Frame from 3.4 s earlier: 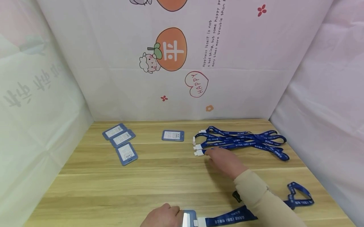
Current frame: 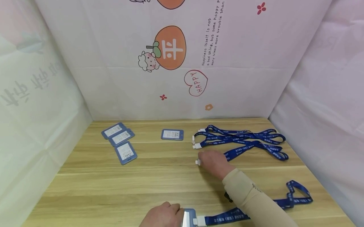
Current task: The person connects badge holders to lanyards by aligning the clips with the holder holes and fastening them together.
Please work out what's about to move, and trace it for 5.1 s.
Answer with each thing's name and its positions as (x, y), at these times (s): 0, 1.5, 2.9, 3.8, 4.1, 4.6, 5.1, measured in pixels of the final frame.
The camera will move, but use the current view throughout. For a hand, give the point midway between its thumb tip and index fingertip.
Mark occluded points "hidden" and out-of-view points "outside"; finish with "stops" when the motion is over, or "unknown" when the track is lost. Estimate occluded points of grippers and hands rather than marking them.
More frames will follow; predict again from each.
blue lanyard with white clip: (246, 148) (244, 153) (244, 159) (243, 162) (242, 164) (242, 166) (241, 168)
right hand: (206, 162) (209, 170) (206, 180) (206, 184) (205, 185) (204, 187) (202, 189)

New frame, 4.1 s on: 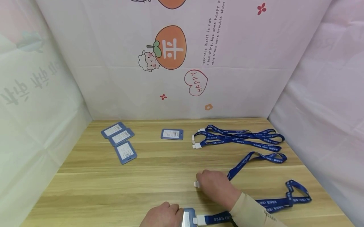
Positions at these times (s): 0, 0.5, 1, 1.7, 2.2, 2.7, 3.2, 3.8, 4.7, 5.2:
left hand: (188, 226) (188, 226) (188, 226) (188, 226) (180, 205) (161, 175) (147, 164) (138, 161) (137, 161) (137, 163)

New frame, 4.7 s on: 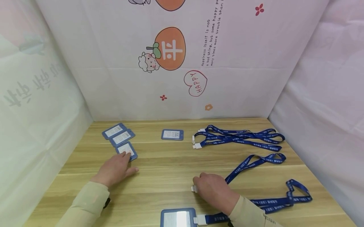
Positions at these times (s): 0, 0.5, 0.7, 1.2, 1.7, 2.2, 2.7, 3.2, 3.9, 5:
blue badge holder: (126, 152) (126, 152) (126, 152) (127, 153) (128, 154) (129, 155) (131, 156) (132, 157) (134, 159) (136, 163)
left hand: (137, 162) (137, 164) (137, 164) (138, 166) (139, 167) (140, 169) (141, 169) (143, 171) (145, 173) (148, 177)

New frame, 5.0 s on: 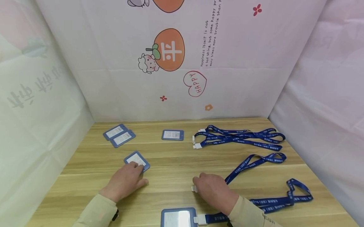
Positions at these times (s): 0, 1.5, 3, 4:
blue badge holder: (136, 163) (142, 167) (147, 171) (153, 174)
left hand: (148, 177) (153, 181) (159, 183) (165, 184)

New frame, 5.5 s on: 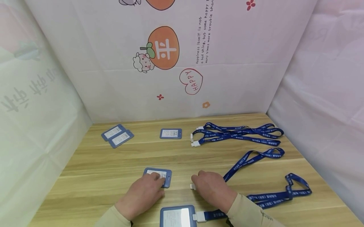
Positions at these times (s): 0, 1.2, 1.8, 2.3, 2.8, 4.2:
blue badge holder: (157, 177) (159, 179) (163, 182) (164, 183) (166, 184) (169, 185)
right hand: (201, 186) (201, 186) (199, 186) (195, 185) (192, 182) (191, 182)

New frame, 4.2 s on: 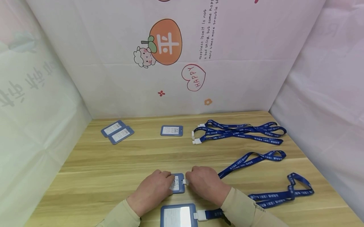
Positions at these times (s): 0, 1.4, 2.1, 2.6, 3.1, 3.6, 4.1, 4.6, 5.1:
blue lanyard with white clip: (237, 165) (236, 165) (235, 165) (236, 165) (237, 164) (239, 163) (239, 164) (241, 165) (245, 164)
blue badge holder: (170, 183) (169, 183) (170, 183) (170, 183) (171, 184) (173, 186) (173, 188) stops
left hand: (176, 185) (176, 186) (175, 185) (175, 186) (176, 186) (180, 189) (183, 193) (183, 195) (183, 196)
right hand: (193, 181) (191, 181) (191, 181) (191, 181) (192, 183) (194, 185) (202, 187) (215, 183) (224, 178)

